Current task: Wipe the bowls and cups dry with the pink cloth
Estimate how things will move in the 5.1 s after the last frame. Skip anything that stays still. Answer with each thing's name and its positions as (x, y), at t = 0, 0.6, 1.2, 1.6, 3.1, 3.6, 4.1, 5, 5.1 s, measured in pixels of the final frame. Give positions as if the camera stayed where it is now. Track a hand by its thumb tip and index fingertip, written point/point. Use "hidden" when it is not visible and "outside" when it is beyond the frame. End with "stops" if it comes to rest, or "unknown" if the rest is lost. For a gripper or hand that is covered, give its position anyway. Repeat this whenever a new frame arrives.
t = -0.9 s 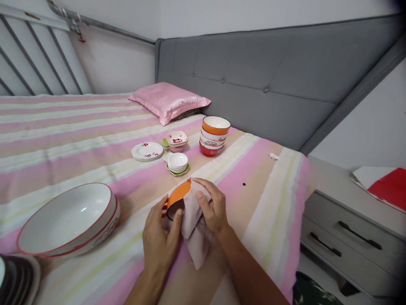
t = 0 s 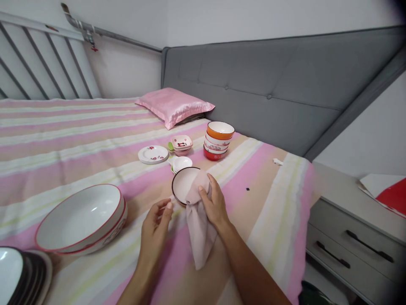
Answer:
orange bowl with white inside: (188, 186) (186, 187) (186, 187) (186, 187) hidden (170, 206) (178, 209) (184, 226) (186, 222)
pink cloth: (200, 219) (194, 216) (194, 216) (194, 216) (187, 216) (185, 224) (190, 228) (196, 228) (198, 226)
left hand: (171, 203)/(172, 201) (127, 235)/(132, 286) (134, 213)/(141, 256) (129, 215)/(140, 256) unknown
right hand: (201, 187)/(208, 174) (239, 223)/(217, 268) (208, 192)/(206, 228) (207, 191)/(205, 227) (155, 257)/(161, 236) (190, 204)/(191, 190) (189, 205)/(189, 197) (193, 210)/(182, 204) (196, 206)/(187, 198)

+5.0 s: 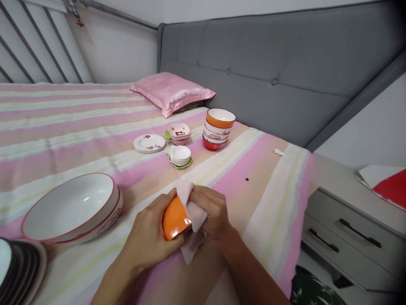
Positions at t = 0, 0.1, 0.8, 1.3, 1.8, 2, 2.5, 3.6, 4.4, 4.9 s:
orange bowl with white inside: (179, 217) (182, 212) (187, 202) (182, 211) (185, 212) (187, 204) (190, 201) (184, 206) (181, 201) (182, 203)
pink cloth: (193, 219) (195, 216) (196, 226) (196, 226) (197, 226) (197, 225) (198, 224) (195, 224) (195, 219) (193, 223)
left hand: (183, 230)/(185, 191) (189, 228)/(180, 184) (195, 226)/(176, 180) (181, 230)/(179, 187) (190, 233)/(181, 184) (189, 231)/(178, 182) (194, 219)/(182, 189) (182, 219)/(178, 198) (183, 214)/(177, 187) (181, 214)/(180, 187)
right hand: (190, 200)/(178, 194) (193, 196)/(184, 188) (195, 193)/(198, 187) (193, 197)/(188, 182) (195, 200)/(189, 187) (202, 190)/(201, 183) (201, 188)/(201, 184) (199, 194)/(194, 180) (194, 202)/(190, 175) (187, 196)/(183, 178)

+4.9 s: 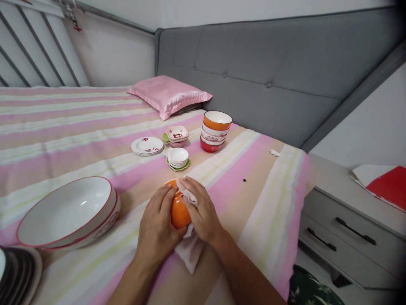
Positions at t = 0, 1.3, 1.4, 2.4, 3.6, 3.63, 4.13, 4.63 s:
pink cloth: (191, 225) (218, 210) (209, 218) (195, 234) (196, 235) (195, 235) (195, 225) (191, 217)
left hand: (179, 217)/(178, 189) (192, 226)/(172, 188) (192, 227)/(176, 189) (189, 225)/(177, 190) (190, 225)/(176, 189) (190, 224)/(176, 189) (182, 220)/(177, 190) unknown
right hand: (185, 198)/(181, 180) (259, 175)/(245, 176) (228, 176)/(217, 173) (191, 209)/(180, 200) (190, 209)/(180, 199) (190, 209)/(179, 196) (170, 224)/(174, 191) (176, 215)/(179, 185)

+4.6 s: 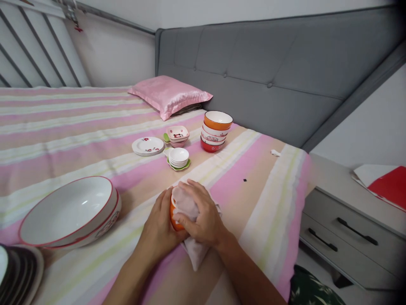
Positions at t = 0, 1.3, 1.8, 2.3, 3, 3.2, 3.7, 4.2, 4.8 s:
orange bowl with white inside: hidden hidden (188, 213) (198, 212) (193, 215) (188, 213) (183, 209) (182, 205) (181, 201)
pink cloth: (191, 217) (189, 224) (194, 216) (214, 219) (201, 211) (194, 215) (193, 220) (198, 224) (202, 231)
right hand: (176, 214)/(179, 185) (175, 214)/(165, 202) (186, 202)/(182, 185) (208, 180)/(198, 179) (195, 201)/(187, 184) (185, 209)/(179, 189) (180, 216)/(171, 199) (187, 211)/(179, 201) (201, 187)/(191, 176)

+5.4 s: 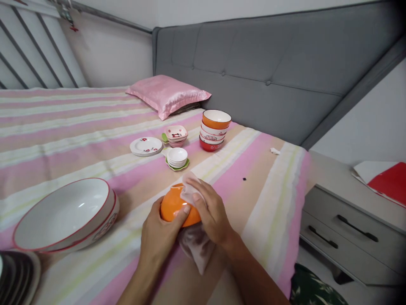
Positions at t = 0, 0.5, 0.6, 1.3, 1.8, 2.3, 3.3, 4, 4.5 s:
orange bowl with white inside: (181, 206) (189, 202) (192, 195) (191, 196) (188, 200) (185, 202) (183, 203) (173, 200) (162, 199)
pink cloth: (197, 233) (201, 232) (202, 228) (201, 230) (200, 232) (197, 226) (199, 234) (179, 218) (184, 221)
left hand: (186, 202)/(171, 197) (192, 214)/(174, 189) (192, 215)/(174, 189) (174, 204)/(172, 195) (173, 210)/(172, 202) (175, 207)/(169, 194) (159, 209)/(164, 199) (157, 208)/(159, 200) (155, 200)/(150, 192)
right hand: (196, 194)/(186, 180) (206, 187)/(195, 176) (213, 181)/(203, 172) (212, 181)/(202, 172) (207, 184)/(195, 176) (196, 196)/(187, 184) (202, 187)/(191, 176) (166, 231)/(155, 210) (174, 221)/(170, 189)

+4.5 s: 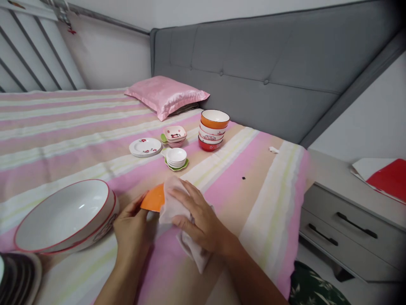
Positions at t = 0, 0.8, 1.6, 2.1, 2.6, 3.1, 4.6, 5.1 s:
orange bowl with white inside: (162, 199) (168, 197) (180, 209) (179, 211) (191, 227) (187, 224) (180, 208) (172, 204)
pink cloth: (183, 220) (195, 229) (212, 211) (174, 220) (202, 211) (202, 212) (202, 234) (198, 231)
left hand: (154, 201)/(149, 192) (163, 194)/(167, 196) (173, 212)/(180, 200) (174, 230)/(174, 213) (185, 263)/(197, 248) (180, 245)/(191, 237) (172, 210)/(178, 202) (160, 198)/(165, 186)
right hand: (173, 220)/(169, 189) (187, 205)/(177, 188) (237, 176)/(233, 166) (162, 236)/(155, 212) (197, 189)/(183, 188) (199, 190)/(186, 184) (205, 182)/(189, 179) (194, 191)/(190, 177)

